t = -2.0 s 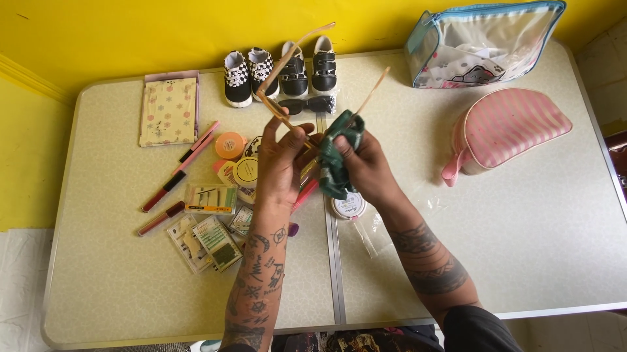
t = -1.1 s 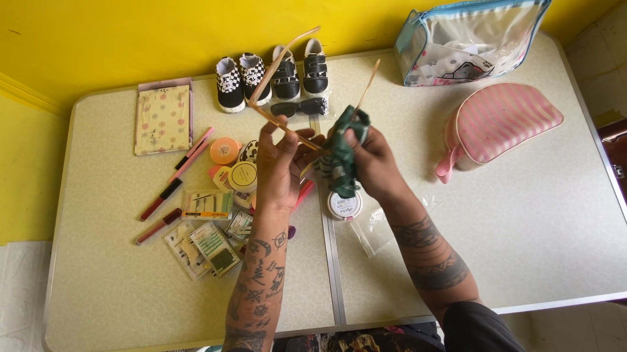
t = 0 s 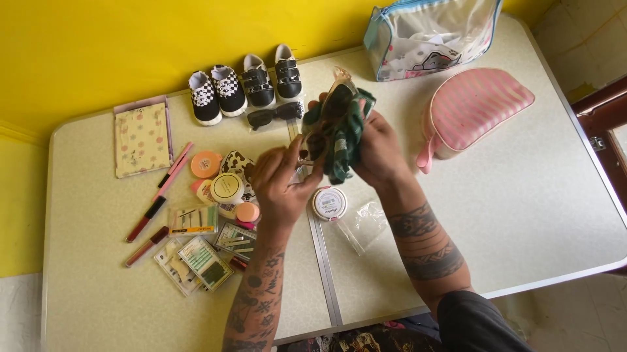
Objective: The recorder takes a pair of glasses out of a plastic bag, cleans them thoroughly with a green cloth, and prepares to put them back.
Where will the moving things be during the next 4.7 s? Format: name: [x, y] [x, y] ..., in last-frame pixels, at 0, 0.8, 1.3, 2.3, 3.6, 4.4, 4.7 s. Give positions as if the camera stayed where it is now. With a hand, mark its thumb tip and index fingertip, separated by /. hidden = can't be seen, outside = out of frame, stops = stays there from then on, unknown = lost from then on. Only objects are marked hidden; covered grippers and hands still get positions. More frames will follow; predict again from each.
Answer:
green plaid cloth: [345, 137] [330, 137] [329, 137] [337, 136] [341, 135] [329, 141] [325, 143]
left hand: [324, 164]/[299, 139] [329, 171]/[306, 140] [327, 170]/[304, 138] [334, 170]/[312, 141] [337, 170]/[316, 142] [323, 172]/[305, 140] [322, 170]/[296, 140]
right hand: [354, 104]/[327, 94] [346, 108]/[335, 112] [341, 113]/[331, 113] [353, 101]/[340, 103] [356, 102]/[344, 101] [339, 116]/[331, 112] [341, 114]/[328, 116]

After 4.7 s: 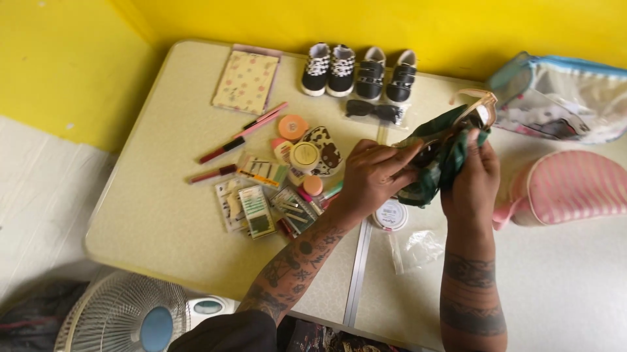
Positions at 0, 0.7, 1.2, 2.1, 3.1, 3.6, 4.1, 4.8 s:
translucent peach-framed glasses: [451, 129] [450, 127] [453, 122] [447, 118] [445, 121] [443, 118] [431, 117] [469, 138]
green plaid cloth: [439, 154] [430, 161] [431, 157] [427, 158] [430, 162] [428, 163] [423, 160] [450, 158]
left hand: [420, 178]/[420, 139] [411, 172]/[414, 146] [416, 168]/[415, 148] [408, 165]/[408, 148] [416, 171]/[412, 153] [409, 165]/[408, 148] [403, 158]/[407, 130] [421, 176]/[431, 149]
right hand: [474, 134]/[456, 130] [432, 145]/[436, 137] [439, 140]/[437, 134] [434, 143]/[429, 133] [433, 144]/[433, 135] [426, 150]/[429, 135] [430, 148]/[427, 136] [480, 136]/[473, 131]

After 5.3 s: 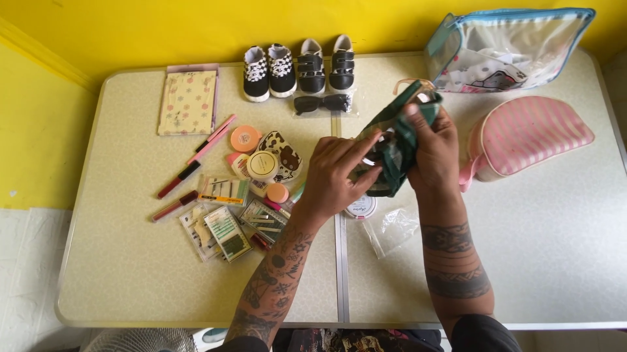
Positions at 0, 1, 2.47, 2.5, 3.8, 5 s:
translucent peach-framed glasses: [395, 125] [403, 121] [395, 102] [393, 103] [325, 141] [340, 152]
green plaid cloth: [394, 140] [413, 137] [388, 138] [387, 139] [374, 179] [385, 185]
left hand: [380, 170]/[375, 130] [376, 167]/[379, 129] [361, 153]/[357, 122] [360, 152]/[354, 123] [291, 142]/[292, 127] [335, 164]/[329, 162]
right hand: [419, 102]/[411, 101] [442, 97]/[423, 102] [377, 128]/[384, 112] [376, 129]/[385, 112] [389, 154]/[372, 152] [377, 172]/[363, 173]

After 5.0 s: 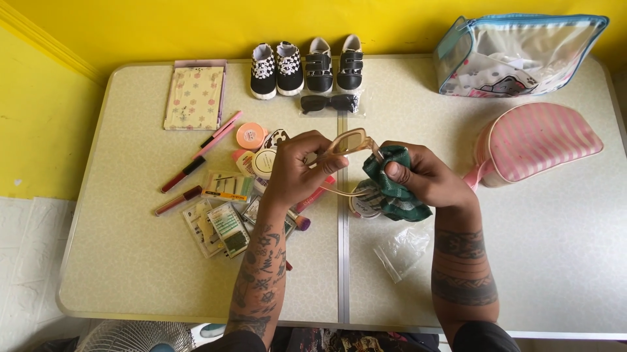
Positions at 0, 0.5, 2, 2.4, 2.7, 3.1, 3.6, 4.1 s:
translucent peach-framed glasses: [351, 149] [277, 122] [324, 152] [322, 145] [335, 147] [322, 135] [253, 103] [329, 126]
green plaid cloth: [395, 184] [403, 183] [385, 190] [390, 192] [391, 189] [391, 187] [388, 153] [367, 154]
left hand: [346, 161]/[339, 158] [274, 124]/[288, 133] [329, 142]/[320, 161] [326, 142]/[321, 158] [337, 142]/[335, 158] [320, 127]/[323, 151] [238, 117]/[274, 128] [320, 134]/[348, 146]
right hand: [388, 169]/[372, 170] [402, 162]/[391, 169] [381, 157]/[370, 172] [384, 156]/[374, 170] [384, 152]/[372, 167] [385, 154]/[371, 161] [423, 111]/[392, 112] [380, 137]/[367, 128]

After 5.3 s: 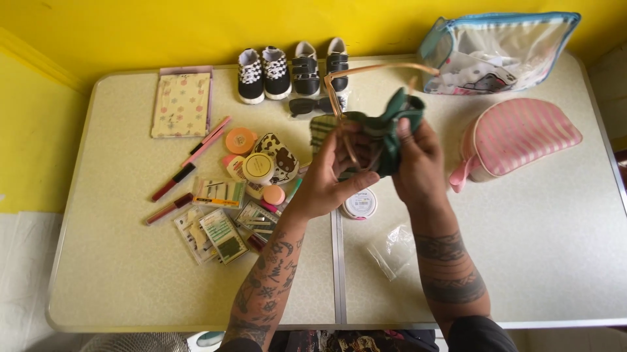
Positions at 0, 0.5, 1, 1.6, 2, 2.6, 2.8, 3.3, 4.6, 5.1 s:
translucent peach-framed glasses: [341, 119] [326, 122] [327, 112] [321, 114] [325, 120] [323, 120] [326, 118] [317, 118] [322, 122] [326, 126]
green plaid cloth: [375, 135] [371, 154] [369, 150] [367, 145] [392, 143] [369, 157] [390, 144] [363, 152] [376, 150] [405, 146]
left hand: [370, 171]/[357, 125] [349, 172]/[344, 129] [359, 160]/[347, 119] [357, 154]/[341, 120] [361, 162]/[348, 128] [362, 162]/[347, 126] [364, 163]/[351, 127] [356, 155]/[340, 120] [357, 160]/[347, 130] [359, 166]/[350, 135]
right hand: [403, 121]/[390, 117] [393, 132]/[382, 129] [374, 141]/[363, 134] [371, 138]/[362, 129] [419, 123]/[411, 122] [375, 146]/[369, 138] [415, 122]/[406, 119] [360, 150]/[355, 127] [383, 136]/[375, 130] [437, 114]/[420, 115]

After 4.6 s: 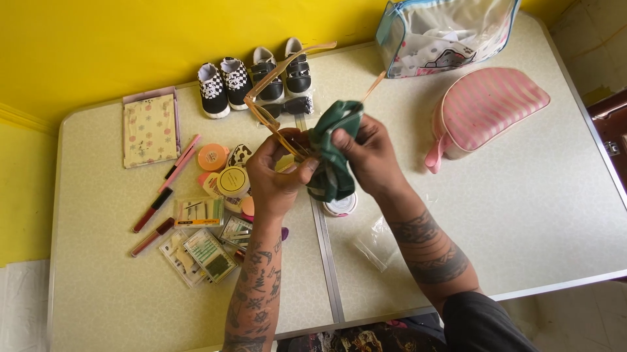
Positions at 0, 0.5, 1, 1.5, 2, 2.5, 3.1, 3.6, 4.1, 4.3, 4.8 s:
translucent peach-framed glasses: [274, 129] [280, 132] [277, 133] [277, 131] [276, 135] [326, 146] [343, 153] [335, 150] [323, 150] [322, 148] [328, 147]
green plaid cloth: [332, 149] [361, 140] [349, 144] [331, 157] [366, 140] [350, 108] [394, 100] [354, 114] [391, 113] [376, 116] [356, 118]
left hand: [315, 161]/[302, 133] [319, 166]/[307, 137] [315, 165]/[301, 136] [319, 167]/[304, 137] [311, 175]/[297, 141] [339, 189]/[342, 155] [347, 195]/[357, 167] [341, 188]/[348, 162] [323, 178]/[337, 163] [326, 179]/[339, 165] [327, 180]/[344, 163]
right hand: [336, 133]/[328, 129] [384, 104]/[370, 107] [375, 110]/[365, 115] [339, 139]/[332, 139] [392, 102]/[379, 101] [371, 105]/[357, 107] [410, 83]/[401, 85] [358, 105]/[356, 98] [418, 92]/[413, 88] [396, 96]/[391, 91] [360, 106]/[358, 101]

